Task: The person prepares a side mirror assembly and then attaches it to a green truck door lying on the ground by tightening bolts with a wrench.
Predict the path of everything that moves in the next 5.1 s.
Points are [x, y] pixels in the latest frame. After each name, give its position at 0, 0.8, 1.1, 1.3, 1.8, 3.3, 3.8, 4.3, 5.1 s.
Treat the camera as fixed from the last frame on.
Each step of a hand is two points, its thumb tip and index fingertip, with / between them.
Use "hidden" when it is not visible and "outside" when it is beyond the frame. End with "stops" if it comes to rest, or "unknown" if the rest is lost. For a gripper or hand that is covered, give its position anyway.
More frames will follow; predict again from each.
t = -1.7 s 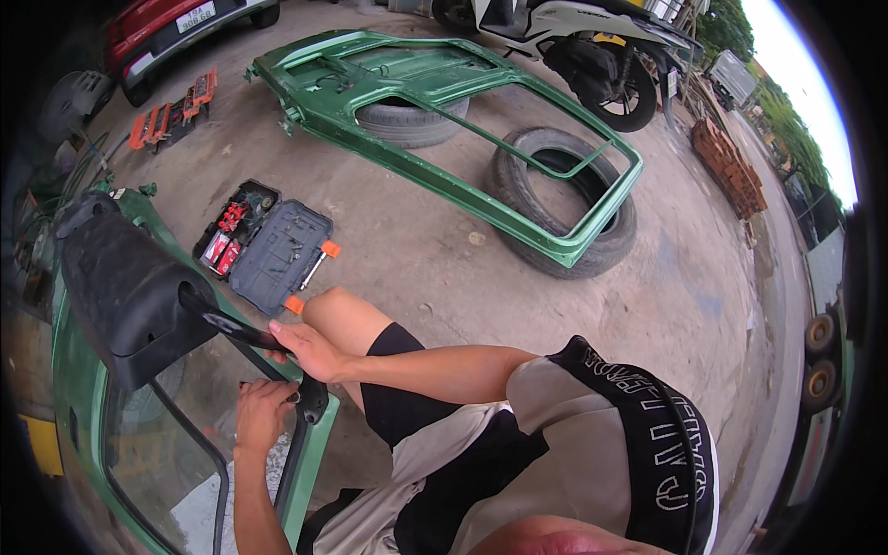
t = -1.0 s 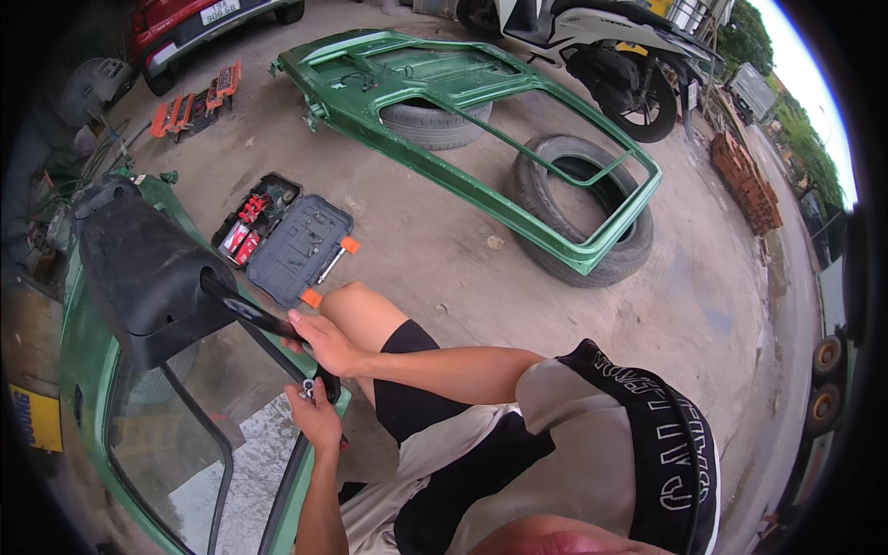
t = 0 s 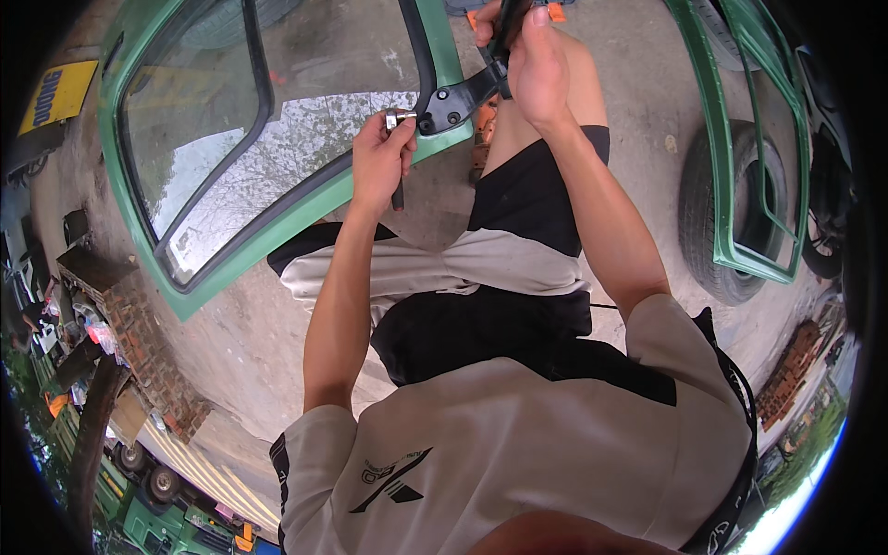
ratchet wrench with red and black handle: [395, 155] [405, 152] [403, 150] [397, 149] [397, 146] [405, 137] [414, 128] stops
black side mirror assembly: [497, 49] outside outside outside outside [502, 42] stops
left hand: [410, 118]/[413, 123] [429, 133]/[415, 135] [428, 134]/[410, 134] [424, 134]/[409, 135] [425, 136]/[408, 136] [429, 134]/[410, 131] [438, 130]/[423, 123] [437, 137]/[420, 124] [433, 137]/[417, 124]
right hand: [541, 10]/[487, 22] [542, 20]/[482, 36] [534, 25]/[472, 29] [522, 29]/[470, 29] [504, 23]/[465, 42] [516, 34]/[457, 39] [536, 23]/[476, 28] [532, 31]/[475, 34] [529, 40]/[483, 51]

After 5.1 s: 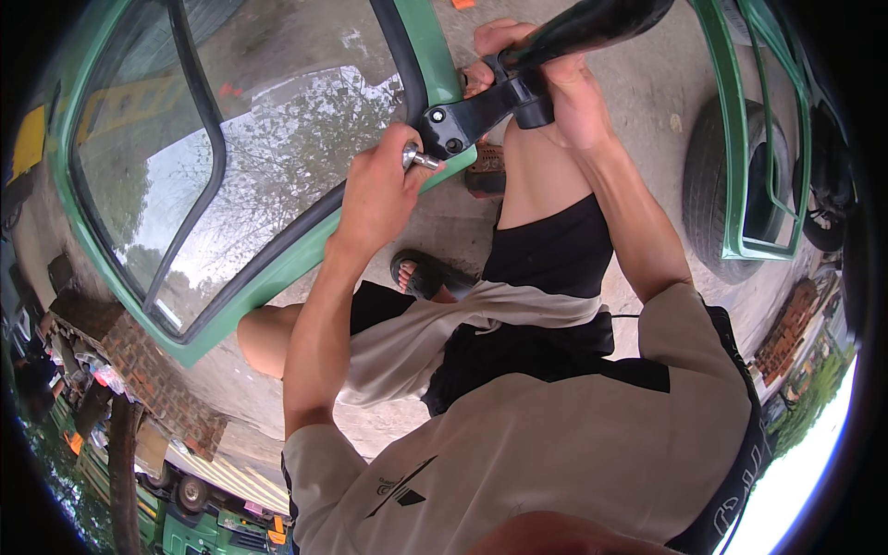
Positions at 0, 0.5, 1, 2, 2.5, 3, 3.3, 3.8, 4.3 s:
ratchet wrench with red and black handle: [413, 161] [412, 158] [412, 158] [402, 124] [469, 217] [402, 130] [393, 135] [375, 113] [398, 112]
black side mirror assembly: [527, 55] [524, 60] [524, 62] [520, 79] [526, 84] [521, 82] [522, 83] [526, 93] [529, 92]
left hand: [434, 162]/[413, 149] [434, 163]/[413, 149] [435, 164]/[413, 151] [427, 133]/[410, 106] [498, 205]/[480, 221] [428, 135]/[412, 102] [423, 140]/[401, 113] [415, 134]/[424, 99] [415, 141]/[416, 110]
right hand: [573, 60]/[499, 62] [563, 55]/[533, 83] [565, 52]/[536, 78] [534, 34]/[473, 54] [533, 39]/[466, 52] [530, 31]/[477, 52] [520, 36]/[478, 64] [528, 43]/[469, 59] [527, 44]/[477, 64]

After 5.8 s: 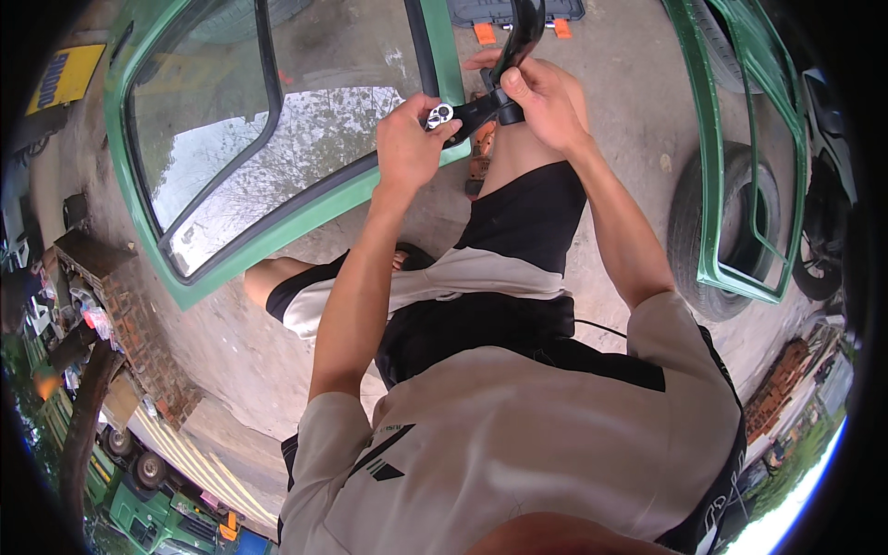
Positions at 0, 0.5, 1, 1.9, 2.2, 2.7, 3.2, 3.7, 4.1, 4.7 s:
ratchet wrench with red and black handle: [429, 123] [421, 141] [412, 138] [463, 138] [474, 137] [469, 124] [460, 166] [456, 155] [424, 152] [458, 144]
black side mirror assembly: [511, 58] [510, 71] [510, 71] [502, 113] [497, 102] [531, 47] [548, 53] [479, 95] [493, 102] [502, 109]
left hand: [455, 124]/[439, 112] [452, 114]/[449, 106] [454, 114]/[446, 105] [548, 75]/[519, 79] [552, 73]/[545, 55] [566, 72]/[534, 62] [561, 71]/[547, 87] [518, 48]/[532, 98] [525, 52]/[528, 100] [498, 49]/[509, 89]
right hand: [500, 74]/[477, 57] [482, 148]/[490, 136] [443, 119]/[402, 125] [455, 123]/[456, 156] [460, 134]/[481, 107] [470, 113]/[458, 89] [446, 121]/[472, 122] [447, 146]/[468, 145] [444, 133]/[418, 145] [454, 128]/[453, 169]

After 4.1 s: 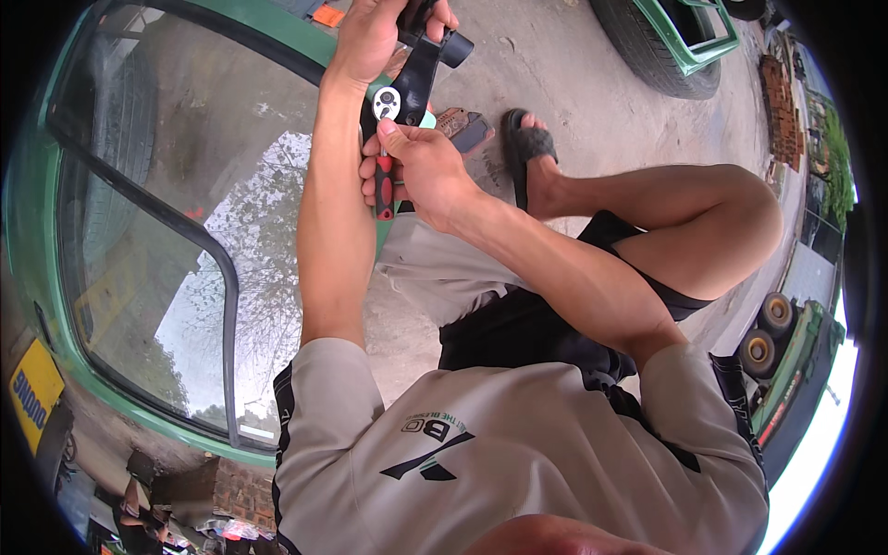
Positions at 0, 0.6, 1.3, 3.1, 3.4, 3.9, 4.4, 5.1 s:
ratchet wrench with red and black handle: [384, 155] [412, 118] [366, 157] [410, 128] [370, 158] [420, 99] [407, 134] [423, 116]
left hand: outside/[444, 18] outside/[416, 22] outside outside/[414, 5] outside/[425, 15] outside/[431, 2] outside/[418, 18] outside/[421, 14]
right hand: [387, 119]/[371, 153] [395, 105]/[430, 146] [365, 135]/[352, 176] [403, 126]/[420, 156] [357, 166]/[366, 193] [430, 97]/[433, 107] [398, 139]/[429, 177] [423, 104]/[454, 149]

